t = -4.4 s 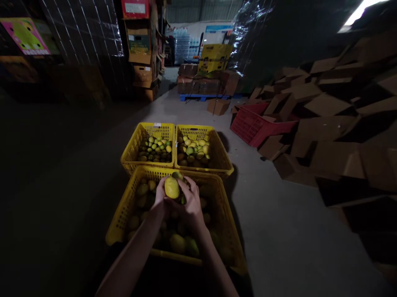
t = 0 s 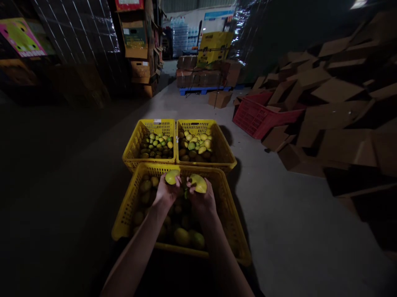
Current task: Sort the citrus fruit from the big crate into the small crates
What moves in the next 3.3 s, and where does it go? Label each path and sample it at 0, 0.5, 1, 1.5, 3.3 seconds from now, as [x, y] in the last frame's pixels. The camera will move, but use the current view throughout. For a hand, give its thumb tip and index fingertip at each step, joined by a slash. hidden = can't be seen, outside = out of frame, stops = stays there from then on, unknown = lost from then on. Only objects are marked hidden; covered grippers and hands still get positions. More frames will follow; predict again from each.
yellow lemon: [172, 177] [171, 181] [170, 183] [170, 190] [172, 179]
left hand: [169, 173]/[175, 170] [168, 176]/[171, 167] [169, 176]/[170, 168] [171, 173]/[170, 179] [168, 174]/[172, 165]

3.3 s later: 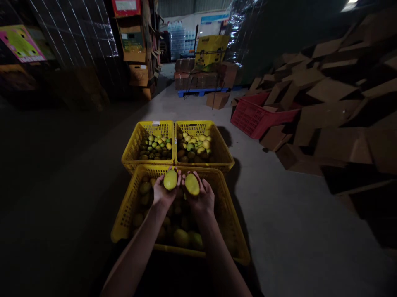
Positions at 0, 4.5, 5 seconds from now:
left hand: [166, 175]/[170, 166] [143, 169]/[145, 166] [146, 169]/[148, 167]
right hand: [202, 179]/[196, 173] [152, 206]/[153, 204] unknown

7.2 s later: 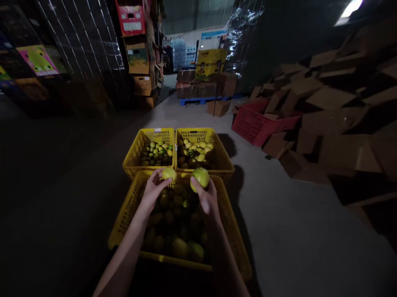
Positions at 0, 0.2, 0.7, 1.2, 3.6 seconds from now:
large yellow-green lemon: [200, 179] [191, 178] [191, 179] [190, 179] [184, 192]
small yellow lemon: [169, 175] [170, 175] [168, 172] [172, 173] [165, 188]
left hand: [171, 179]/[166, 171] [175, 182]/[166, 171] [168, 175]/[164, 170] [166, 176]/[168, 168] [166, 175]/[171, 181]
right hand: [193, 178]/[197, 174] [183, 183]/[194, 170] [188, 182]/[196, 175] [198, 178]/[197, 174] [187, 178]/[183, 183]

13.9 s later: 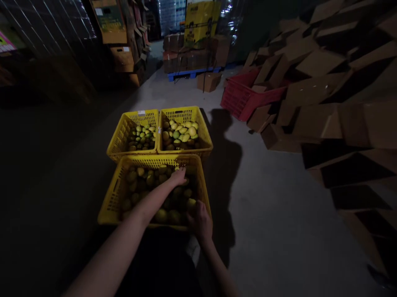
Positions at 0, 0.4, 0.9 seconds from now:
greenish-yellow lemon: [192, 205] [192, 203] [187, 192]
large yellow lemon: [189, 169] [191, 167] [98, 191]
left hand: [186, 181]/[186, 171] [192, 175]/[189, 163] [108, 166]/[128, 163]
right hand: [191, 211]/[194, 202] [192, 210]/[194, 201] [182, 191]/[191, 186]

